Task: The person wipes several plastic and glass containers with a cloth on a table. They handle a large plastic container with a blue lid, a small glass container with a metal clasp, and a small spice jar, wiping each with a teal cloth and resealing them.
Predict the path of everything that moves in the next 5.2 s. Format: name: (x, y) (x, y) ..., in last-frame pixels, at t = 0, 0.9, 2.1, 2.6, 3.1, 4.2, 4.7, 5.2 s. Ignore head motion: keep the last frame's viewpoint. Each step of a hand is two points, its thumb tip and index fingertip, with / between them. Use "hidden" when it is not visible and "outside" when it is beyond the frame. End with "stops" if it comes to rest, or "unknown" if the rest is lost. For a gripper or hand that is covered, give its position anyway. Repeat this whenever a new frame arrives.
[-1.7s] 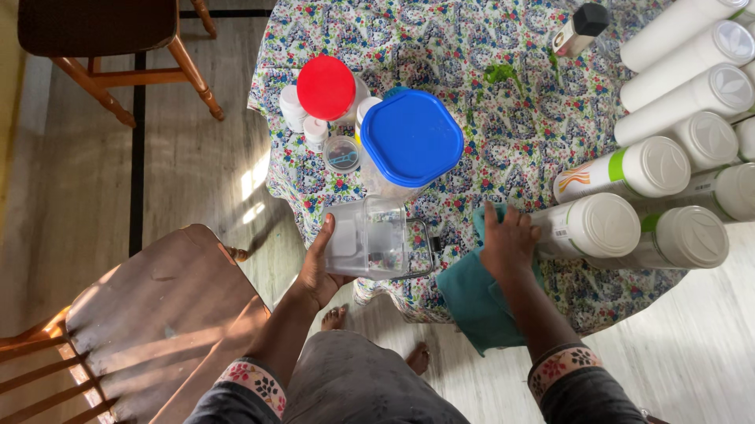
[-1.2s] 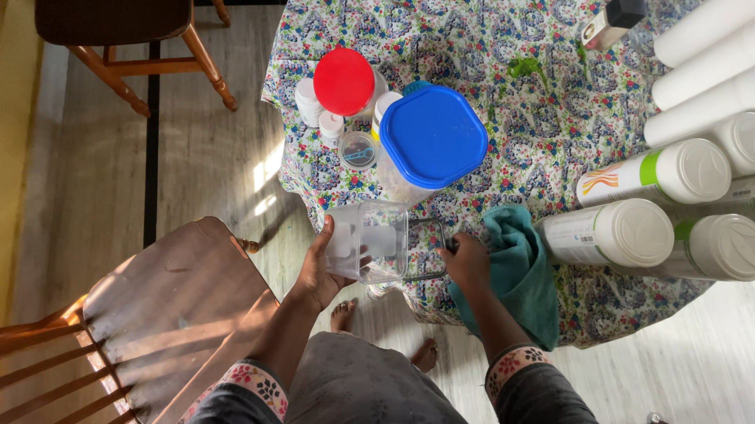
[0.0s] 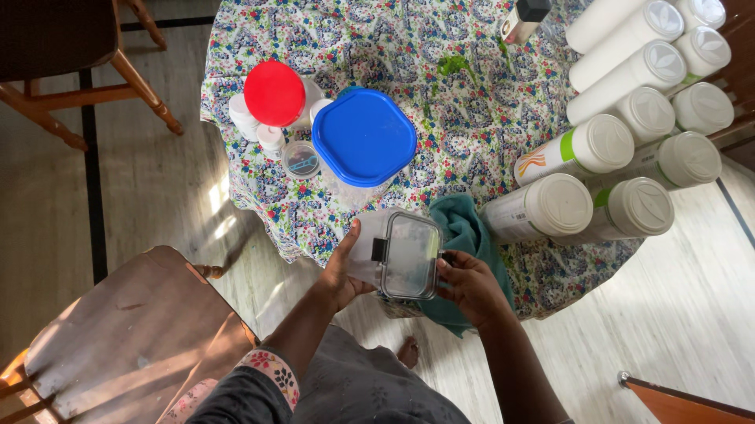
clear plastic container: (377, 251) (390, 248) (405, 240) (406, 244) (405, 244) (405, 244) (407, 244) (405, 238)
clear lid with black clasps: (410, 256) (419, 253) (405, 241) (407, 245) (405, 245) (406, 245) (408, 246) (405, 239)
left hand: (351, 224)/(379, 236) (368, 216)/(394, 238) (379, 248)/(369, 225) (380, 250)/(373, 236) (377, 245)/(368, 226) (377, 248)/(358, 221) (394, 241)/(375, 247) (384, 234)/(376, 227)
right hand: (444, 260)/(437, 256) (445, 255)/(437, 252) (432, 247)/(440, 240) (434, 250)/(439, 248) (437, 251)/(443, 248) (427, 250)/(436, 257) stops

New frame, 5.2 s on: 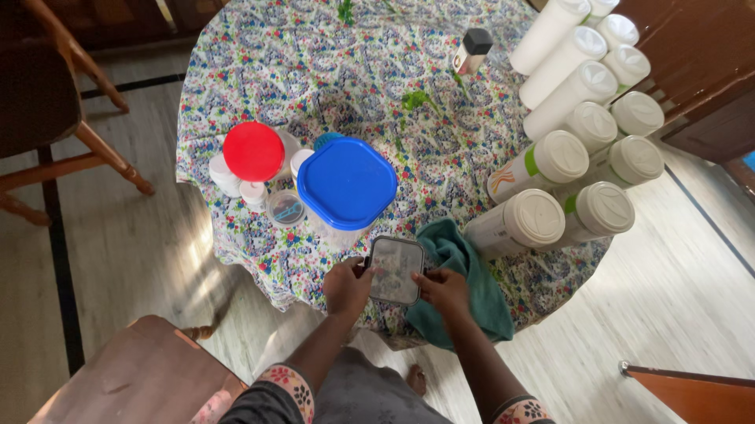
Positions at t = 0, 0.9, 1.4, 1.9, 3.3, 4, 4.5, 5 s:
clear plastic container: (395, 270) (404, 243) stops
clear lid with black clasps: (395, 271) (405, 242) stops
teal cloth: (465, 280) (465, 280) (465, 280) (465, 280) (465, 280) (465, 280) (439, 288) (427, 276)
small glass spice jar: (467, 59) (467, 59) (467, 59) (455, 58) (457, 172) (443, 274) (441, 272) (442, 265)
black spice jar cap: (478, 41) (478, 41) (478, 41) (465, 42) (468, 152) (469, 264) (466, 263) (453, 258)
left hand: (374, 269)/(365, 264) (438, 120)/(444, 108) (409, 57)/(412, 51) (396, 70)/(396, 65) (456, 175)/(448, 112) (484, 302)/(457, 245) (488, 301)/(458, 243) (486, 286)/(465, 242)
right hand: (416, 275)/(423, 277) (466, 126)/(473, 119) (467, 56)/(475, 42) (455, 57)/(476, 28) (487, 165)/(490, 117) (494, 281)/(500, 270) (492, 280)/(495, 277) (505, 287)/(494, 262)

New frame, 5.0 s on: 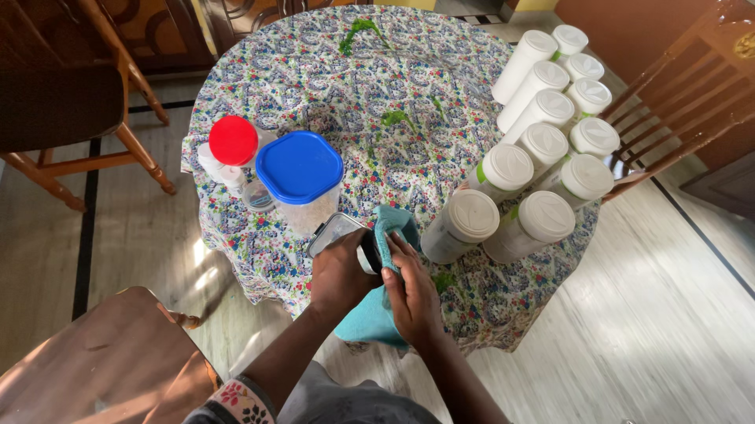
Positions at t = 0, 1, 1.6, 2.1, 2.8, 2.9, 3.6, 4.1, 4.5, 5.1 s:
teal cloth: (380, 283) (384, 298) (386, 276) (386, 279) (384, 280) (384, 279) (390, 277) (389, 281) (393, 268) (392, 258)
small glass spice jar: (365, 258) (372, 257) (366, 241) (364, 233) (363, 243) (372, 232) (386, 237) (385, 241) (378, 218) (384, 224)
black spice jar cap: (372, 251) (384, 248) (376, 232) (377, 215) (379, 204) (387, 198) (394, 201) (395, 203) (391, 195) (386, 185)
left hand: (387, 274)/(371, 232) (383, 277)/(374, 227) (387, 262)/(371, 226) (389, 242)/(373, 206) (373, 207)/(386, 209) (382, 205)/(359, 173) (391, 203)/(374, 193) (386, 193)/(400, 202) (407, 210)/(388, 193) (380, 184)/(368, 164)
right hand: (392, 270)/(389, 249) (405, 223)/(400, 221) (406, 234)/(403, 221) (417, 214)/(408, 200) (419, 208)/(403, 197) (421, 209)/(410, 197) (427, 214)/(422, 208) (434, 204)/(412, 205) (416, 210)/(414, 205) (419, 205)/(405, 201)

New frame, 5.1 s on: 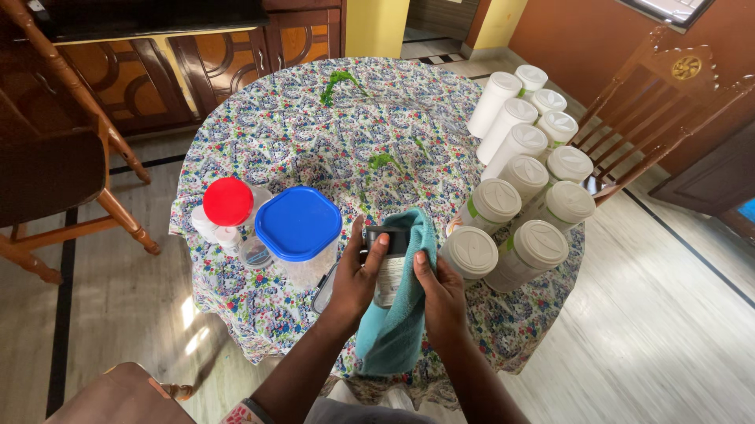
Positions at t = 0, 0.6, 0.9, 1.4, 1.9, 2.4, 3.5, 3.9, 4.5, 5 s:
teal cloth: (396, 309) (381, 318) (382, 328) (379, 327) (386, 324) (364, 332) (402, 317) (389, 334) stops
small glass spice jar: (388, 278) (367, 270) (374, 279) (389, 271) (376, 269) (384, 275) (355, 279) (347, 296) (351, 288) (347, 290)
black spice jar cap: (387, 240) (364, 236) (372, 243) (395, 239) (378, 234) (377, 236) (350, 247) (353, 274) (375, 279) (370, 278)
left hand: (381, 240)/(365, 220) (336, 239)/(352, 228) (333, 240)/(361, 229) (381, 222)/(375, 218) (373, 223)/(373, 210) (374, 235)/(364, 206) (373, 264)/(331, 222) (378, 298)/(340, 246) (370, 313)/(355, 259) (365, 312)/(350, 265)
right hand: (421, 256)/(407, 253) (391, 275)/(394, 248) (408, 254)/(388, 263) (402, 267)/(398, 253) (408, 264)/(391, 270) (413, 265)/(391, 257) (418, 309)/(409, 277) (391, 291)/(386, 258) (366, 294)/(382, 264) (358, 297)/(380, 256)

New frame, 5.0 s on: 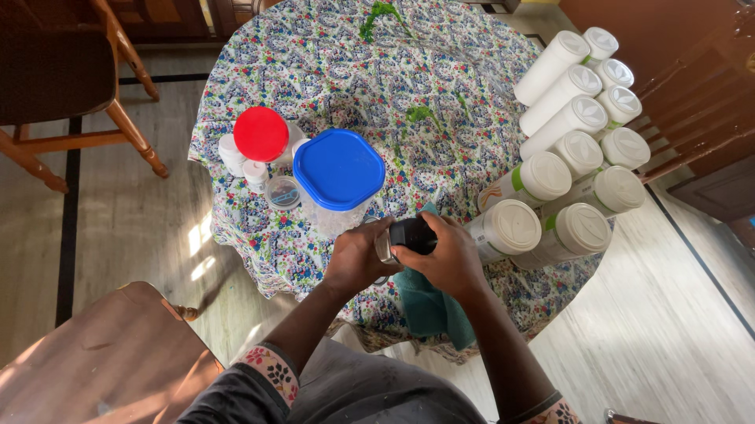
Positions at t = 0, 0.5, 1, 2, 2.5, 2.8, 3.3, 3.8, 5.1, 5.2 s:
black spice jar cap: (412, 236) (406, 237) (408, 237) (406, 243) (405, 248) (405, 244) (414, 239) (444, 253) (402, 284) (389, 281)
left hand: (401, 268)/(391, 218) (396, 272)/(390, 219) (392, 271)/(392, 213) (391, 271)/(396, 221) (394, 275)/(399, 221) (394, 272)/(392, 218) (397, 274)/(394, 217) (390, 263)/(374, 217) (373, 265)/(401, 260) (361, 263)/(389, 258)
right hand: (398, 253)/(424, 214) (395, 257)/(411, 213) (403, 261)/(411, 210) (402, 227)/(419, 236) (409, 268)/(382, 234) (395, 248)/(401, 209) (418, 262)/(400, 223) (434, 274)/(460, 225) (427, 301)/(438, 261) (420, 293)/(428, 269)

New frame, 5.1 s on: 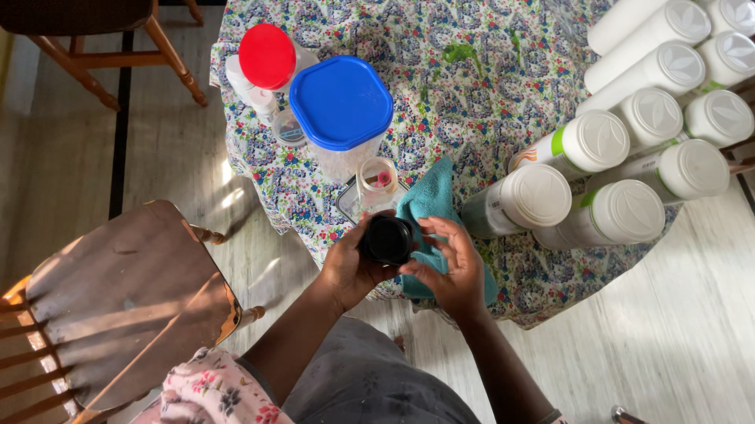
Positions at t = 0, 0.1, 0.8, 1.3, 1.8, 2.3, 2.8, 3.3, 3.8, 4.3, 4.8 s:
teal cloth: (434, 224) (434, 224) (441, 242) (438, 290) (433, 309) (422, 317) (424, 313) (427, 320) (425, 309) (423, 314) (432, 305)
black spice jar cap: (388, 239) (376, 234) (390, 231) (425, 244) (443, 238) (437, 240) (435, 240) (438, 247) (443, 225) (449, 231) (452, 242)
left hand: (359, 214)/(393, 214) (347, 210)/(380, 210) (364, 209)/(388, 204) (419, 214)/(440, 219) (444, 211)/(466, 204) (438, 207)/(463, 210) (430, 211)/(458, 209) (428, 216)/(452, 222) (427, 198)/(448, 185) (439, 216)/(453, 198) (449, 243)/(450, 218)
right hand: (408, 261)/(430, 221) (408, 252)/(421, 228) (464, 244)/(468, 230) (446, 269)/(440, 246) (442, 283)/(461, 241) (419, 286)/(445, 243) (442, 275)/(456, 263) (468, 255)/(458, 232) (464, 261)/(459, 243) (459, 253)/(466, 244) (495, 249)/(492, 254)

